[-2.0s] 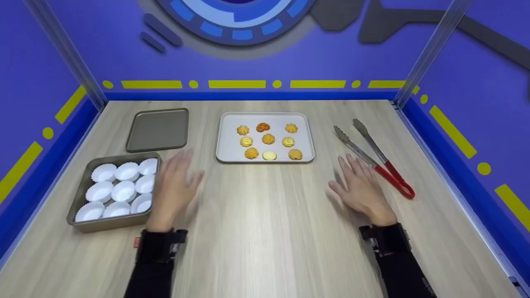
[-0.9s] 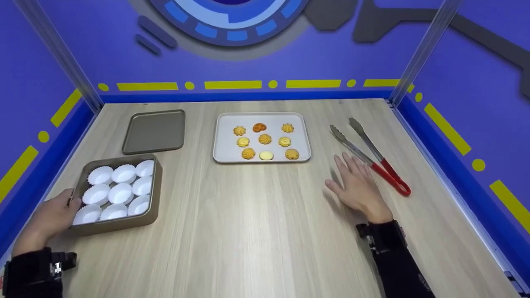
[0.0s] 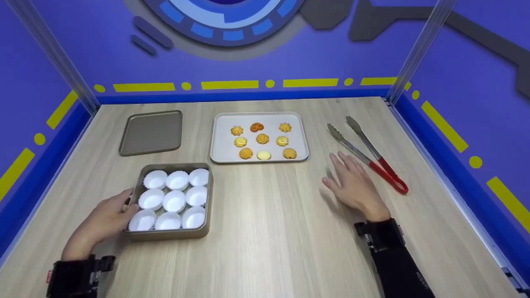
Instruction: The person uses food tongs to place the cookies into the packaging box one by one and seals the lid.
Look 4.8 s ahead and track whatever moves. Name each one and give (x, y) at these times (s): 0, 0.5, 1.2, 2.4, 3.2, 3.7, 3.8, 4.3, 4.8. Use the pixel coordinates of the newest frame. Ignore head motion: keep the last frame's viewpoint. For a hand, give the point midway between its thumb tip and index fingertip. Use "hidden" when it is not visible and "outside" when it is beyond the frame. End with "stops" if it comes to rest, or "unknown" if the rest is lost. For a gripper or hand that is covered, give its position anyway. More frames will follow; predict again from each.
square metal tin with paper cups: (171, 201) (209, 202) (262, 199) (270, 195) stops
metal tongs with red handles: (369, 156) (369, 156) (369, 156) (369, 156) (369, 156) (370, 152) (372, 151) (359, 144) (326, 140)
left hand: (142, 199) (179, 199) (231, 188) (239, 184) stops
right hand: (331, 169) (319, 171) (301, 182) (307, 179) (376, 162) (381, 164) (382, 162) (362, 154) (335, 150)

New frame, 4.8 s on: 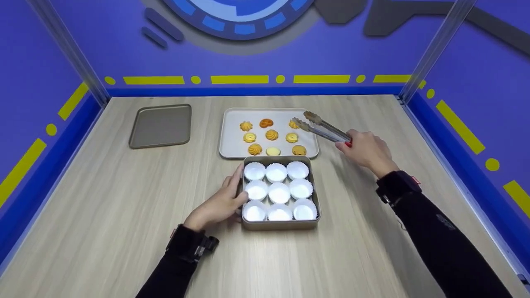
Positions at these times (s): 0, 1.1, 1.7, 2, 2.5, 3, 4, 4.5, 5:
metal tongs with red handles: (338, 138) (330, 140) (329, 140) (331, 140) (333, 139) (321, 162) (303, 175) (304, 176) (336, 143)
star-shaped golden cookie: (294, 124) (294, 124) (296, 124) (296, 124) (293, 119) (265, 146) (253, 169) (254, 175) (254, 175)
right hand: (346, 148) (337, 149) (336, 150) (338, 149) (340, 150) (330, 170) (314, 182) (316, 182) (343, 157)

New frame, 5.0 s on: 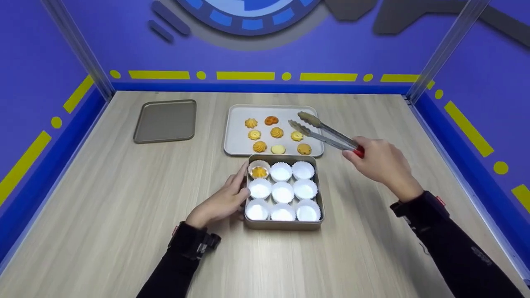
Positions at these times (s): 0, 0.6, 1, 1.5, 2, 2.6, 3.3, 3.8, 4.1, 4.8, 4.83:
metal tongs with red handles: (344, 142) (336, 149) (337, 150) (336, 150) (338, 149) (341, 161) (334, 177) (331, 176) (331, 176) (359, 156) (359, 157)
yellow ring-patterned cookie: (296, 136) (296, 136) (296, 136) (297, 135) (297, 134) (286, 142) (279, 168) (279, 168) (279, 173) stops
right hand: (349, 157) (346, 163) (345, 162) (344, 161) (345, 161) (351, 172) (343, 187) (343, 185) (342, 186) (368, 169) (367, 170)

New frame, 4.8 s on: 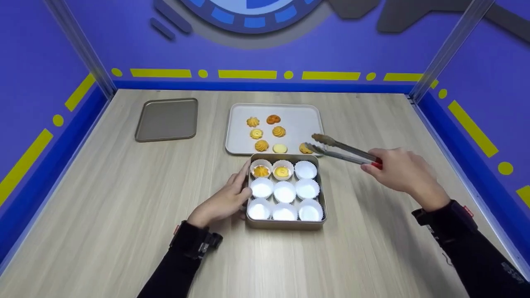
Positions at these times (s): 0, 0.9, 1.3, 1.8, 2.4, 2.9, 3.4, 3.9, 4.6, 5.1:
metal tongs with red handles: (362, 156) (352, 154) (352, 154) (351, 153) (363, 153) (366, 171) (359, 167) (353, 165) (351, 166) (358, 163)
round golden-brown cookie: (306, 148) (305, 145) (306, 144) (307, 141) (309, 135) (306, 161) (303, 166) (303, 167) (304, 169) (303, 173)
right hand: (370, 170) (361, 167) (361, 167) (361, 167) (370, 167) (375, 183) (368, 178) (363, 175) (362, 176) (367, 173)

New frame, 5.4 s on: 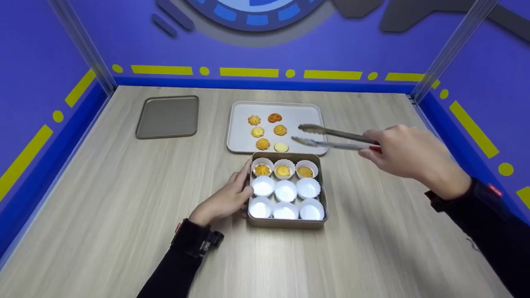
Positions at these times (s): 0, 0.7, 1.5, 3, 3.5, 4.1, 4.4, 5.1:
metal tongs with red handles: (359, 142) (332, 144) (334, 147) (334, 146) (334, 146) (331, 147) stops
right hand: (366, 155) (337, 153) (340, 158) (338, 157) (341, 157) (334, 157) stops

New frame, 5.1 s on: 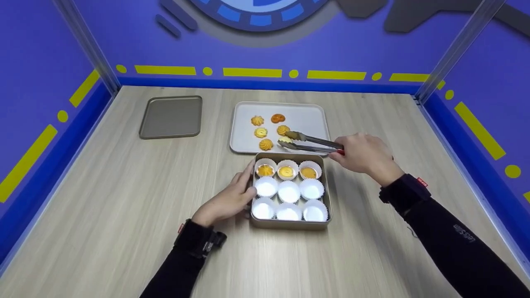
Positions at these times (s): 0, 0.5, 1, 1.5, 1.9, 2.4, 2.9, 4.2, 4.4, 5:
metal tongs with red handles: (334, 147) (335, 148) (341, 146) (330, 178) (325, 184) (325, 185) (324, 185) (327, 141) stops
smooth pale yellow cookie: (285, 140) (285, 140) (286, 134) (270, 172) (266, 181) (265, 184) (264, 186) stops
right hand: (337, 157) (339, 158) (349, 158) (339, 185) (334, 190) (333, 191) (330, 191) (332, 152) stops

